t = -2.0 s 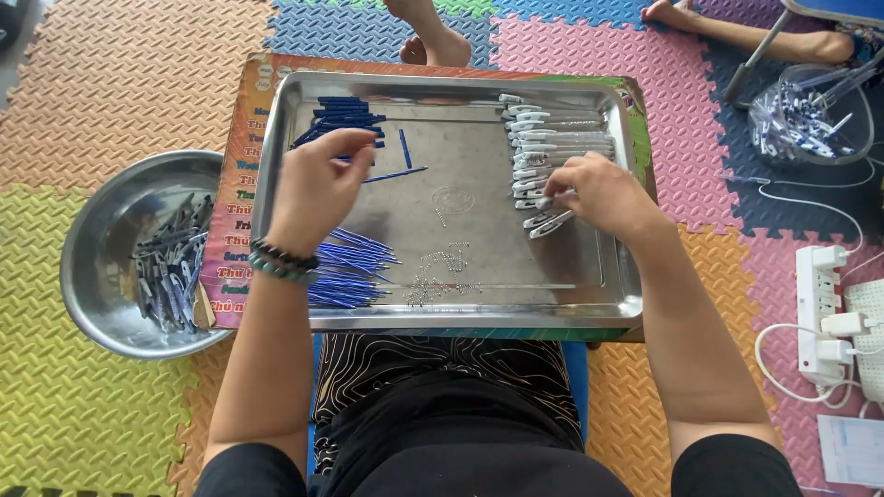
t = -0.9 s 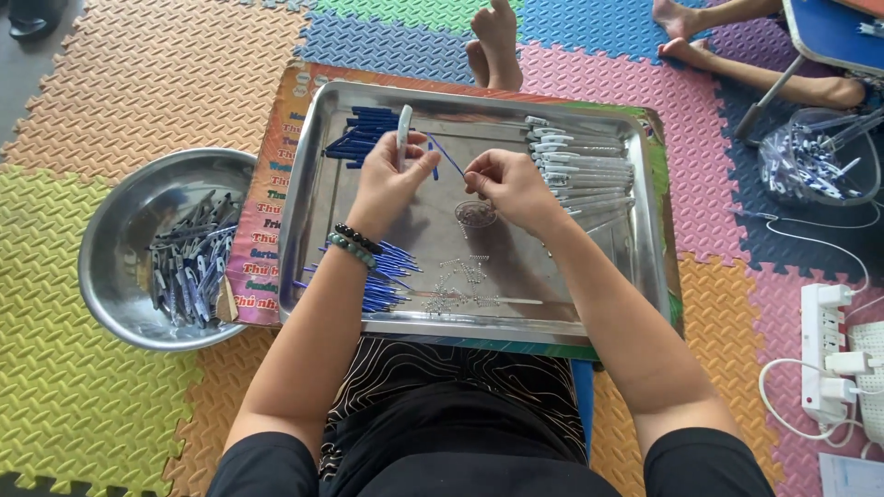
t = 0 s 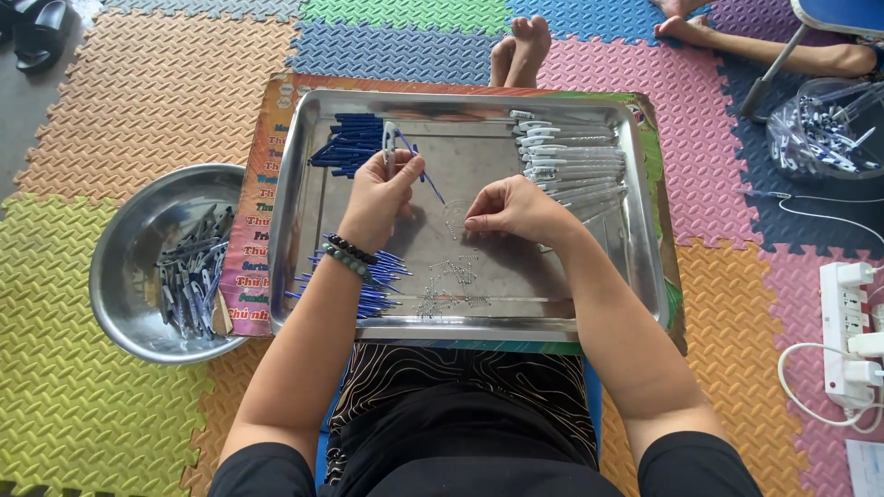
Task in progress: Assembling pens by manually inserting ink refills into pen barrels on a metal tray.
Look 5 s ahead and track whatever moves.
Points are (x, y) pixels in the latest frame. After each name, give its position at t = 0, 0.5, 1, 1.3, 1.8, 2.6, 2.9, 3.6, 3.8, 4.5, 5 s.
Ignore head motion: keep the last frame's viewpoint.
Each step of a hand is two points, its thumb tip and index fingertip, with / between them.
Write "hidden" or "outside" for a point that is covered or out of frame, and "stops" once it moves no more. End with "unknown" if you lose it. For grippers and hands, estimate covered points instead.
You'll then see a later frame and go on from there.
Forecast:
clear pen barrel with white clip: (389, 149) (433, 183) (458, 190) (459, 191) (427, 185) (453, 212) (460, 225) (357, 171) (311, 171) (409, 184) (480, 204)
thin blue ink refill: (421, 168) (453, 224) (447, 232) (446, 231) (443, 217) (498, 162) (506, 142) hidden hidden hidden hidden
bunch of dark blue pen plungers: (351, 144) (351, 144) (351, 144) (351, 144) (351, 144) (351, 144) (351, 144) (351, 144) (358, 143) (465, 172) (497, 157)
left hand: (420, 159)/(414, 161) (463, 195)/(455, 179) (456, 184)/(474, 182) (456, 183)/(476, 180) (433, 165)/(454, 156) (457, 202)/(464, 176) (468, 218)/(476, 186) (353, 151)/(334, 93) (304, 153)/(259, 82) (406, 164)/(393, 100) (481, 187)/(483, 150)
right hand: (464, 227)/(468, 219) (480, 175)/(485, 167) (481, 157)/(488, 148) (476, 161)/(482, 153) (456, 183)/(460, 176) (498, 158)/(498, 147) (514, 136)/(519, 131) (373, 149)/(362, 130) (322, 176)/(316, 125) (454, 178)/(456, 168) (533, 141)/(532, 121)

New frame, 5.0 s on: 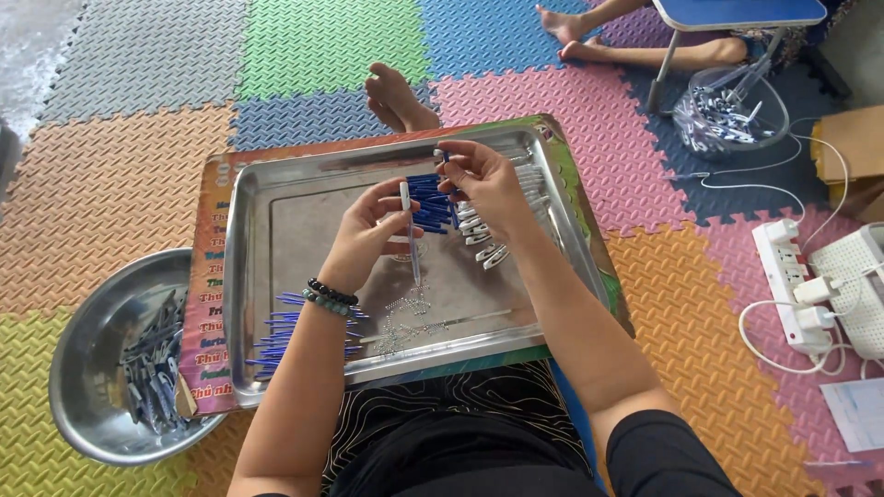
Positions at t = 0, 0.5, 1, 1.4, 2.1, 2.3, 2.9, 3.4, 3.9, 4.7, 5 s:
clear pen barrel with white clip: (410, 231) (411, 242) (418, 242) (421, 244) (422, 250) (422, 250) (418, 239) (414, 242) (360, 205) (58, 276) hidden
dark blue pen plunger: (447, 179) (440, 172) (434, 176) (436, 187) (432, 189) (433, 188) (425, 191) (422, 194) (353, 159) (51, 258) hidden
left hand: (407, 215)/(403, 181) (416, 228)/(417, 197) (425, 230)/(428, 200) (427, 234)/(432, 205) (426, 236)/(433, 207) (428, 235)/(436, 206) (423, 228)/(429, 202) (418, 226)/(425, 202) (358, 187)/(355, 169) (69, 292)/(50, 265) (226, 271)/(199, 234)
right hand: (446, 165)/(442, 147) (443, 165)/(444, 150) (439, 168)/(439, 152) (438, 171)/(436, 164) (433, 179)/(428, 171) (435, 178)/(429, 171) (426, 184)/(420, 188) (423, 188)/(419, 191) (429, 218)/(427, 215) (413, 277)/(413, 273) (417, 279)/(416, 275)

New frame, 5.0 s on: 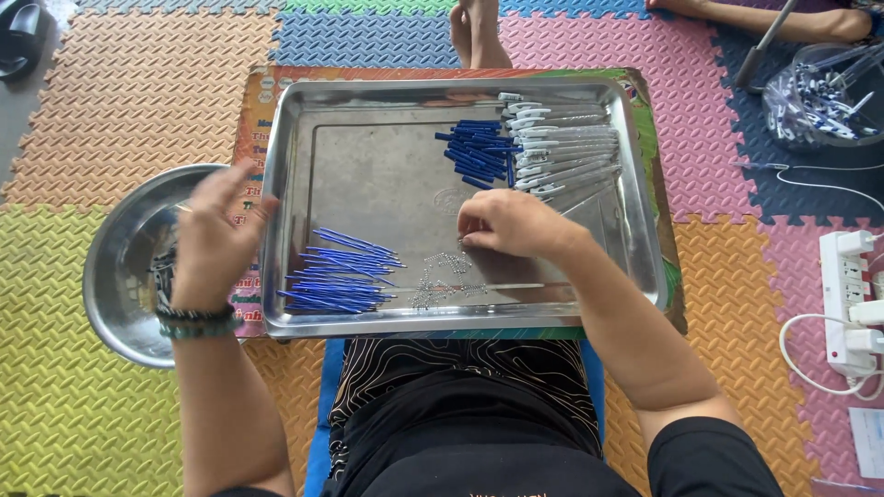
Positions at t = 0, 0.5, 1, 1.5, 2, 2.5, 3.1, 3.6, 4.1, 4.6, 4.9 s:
rectangular metal tray: (456, 204) (457, 200) (463, 205) (479, 192) (484, 198) (478, 205) (477, 189) stops
bunch of dark blue pen plungers: (478, 152) (478, 152) (478, 152) (478, 152) (478, 152) (478, 152) (440, 242) (444, 169) (455, 163) stops
bunch of clear pen barrels: (564, 152) (564, 152) (564, 152) (564, 152) (564, 152) (564, 152) (564, 152) (369, 227) (365, 227) (371, 220) (371, 220)
clear pen barrel with white clip: hidden hidden hidden hidden hidden hidden hidden hidden (352, 169) (346, 182) (425, 140)
left hand: (274, 204)/(251, 162) (329, 289)/(326, 281) (273, 167)/(254, 126) (384, 362)/(377, 340) (548, 369)/(557, 370) (543, 331)/(562, 337) (551, 353)/(554, 345) (406, 308)/(394, 215) (422, 285)/(403, 204) (424, 182)/(424, 172) (444, 135)/(446, 121)
right hand: (466, 243)/(465, 239) (625, 141)/(638, 112) (530, 318)/(526, 309) (626, 152)/(605, 150) (532, 92)/(516, 38) (448, 94)/(421, 63) (448, 289)/(438, 280) (441, 207)/(431, 201) (496, 138)/(500, 138) (498, 106)/(499, 102) (500, 120)/(501, 107)

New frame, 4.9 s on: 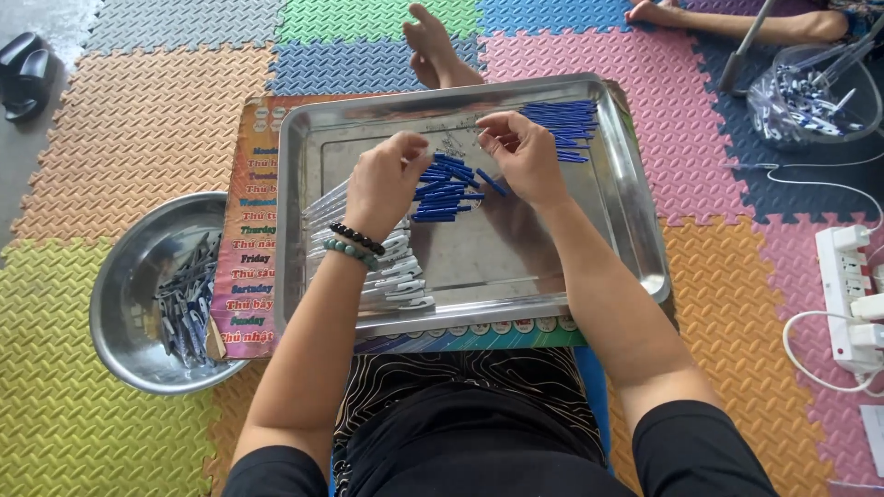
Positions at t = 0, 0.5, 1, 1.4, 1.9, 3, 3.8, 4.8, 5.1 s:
clear pen barrel with white clip: (405, 163) (457, 201) (454, 199) (452, 186) (456, 191) (463, 205) (466, 201) (455, 202) (458, 204)
thin blue ink refill: hidden hidden hidden hidden (534, 139) (501, 113) (486, 127) hidden hidden
left hand: (425, 157)/(426, 144) (459, 174)/(465, 157) (458, 172)/(463, 155) (457, 170)/(458, 145) (464, 174)/(467, 156) (467, 179)/(475, 163) (473, 183)/(479, 166) (458, 169)/(462, 148) (463, 170)/(466, 152)
right hand: (476, 140)/(476, 128) (464, 143)/(471, 135) (466, 143)/(469, 144) (530, 157)/(529, 148) (525, 128)/(529, 128) (487, 128)/(484, 117) (483, 127)/(493, 88) (491, 196)/(484, 175) (494, 191)/(483, 166)

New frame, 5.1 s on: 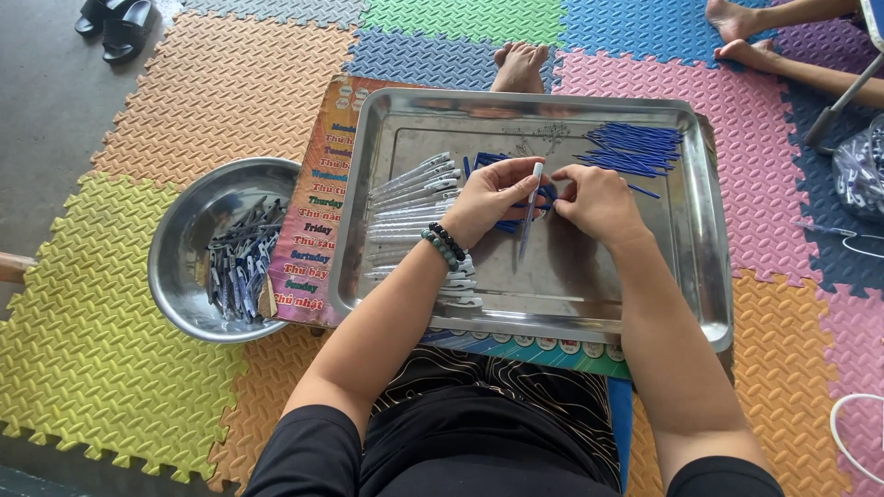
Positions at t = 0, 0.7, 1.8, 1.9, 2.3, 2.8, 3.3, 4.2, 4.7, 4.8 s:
dark blue pen plunger: (552, 197) (566, 154) (563, 171) stops
left hand: (539, 178)/(543, 160) (541, 185)/(548, 172) (544, 199)/(553, 183) (545, 202)/(554, 184) stops
right hand: (558, 204)/(552, 178) (564, 158)/(571, 124) (569, 153)/(567, 147) (566, 153)/(567, 146) (568, 151)/(566, 148) (568, 153)/(566, 153) (572, 144)/(564, 140) (565, 152)/(565, 152) (570, 151)/(560, 148) (572, 151)/(558, 146)

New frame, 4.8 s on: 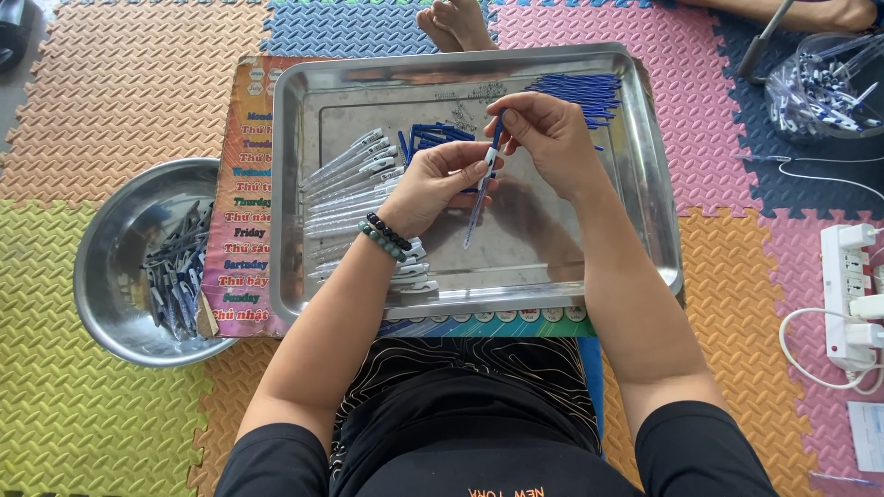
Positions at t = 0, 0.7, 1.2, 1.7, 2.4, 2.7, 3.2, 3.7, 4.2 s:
clear pen barrel with white clip: (479, 196) (482, 183) (473, 157) (471, 156) (473, 168) (471, 179) (473, 183) (472, 188) (473, 191)
dark blue pen plunger: (497, 131) (509, 117) (518, 106) (516, 109) (506, 114) (495, 125) (496, 127) (496, 129) (498, 135)
left hand: (486, 167)/(498, 153) (489, 180)/(498, 146) (481, 165)/(487, 139) (477, 162)/(483, 134) (481, 163)/(492, 140) (478, 164)/(494, 150) (479, 165)/(496, 154) stops
right hand: (502, 115)/(486, 111) (514, 101)/(500, 98) (514, 101)/(516, 92) (516, 102)/(508, 94) (513, 103)/(498, 99) (496, 118)/(484, 122) (498, 118)/(495, 124) (494, 122)/(501, 139) (492, 127)/(510, 143)

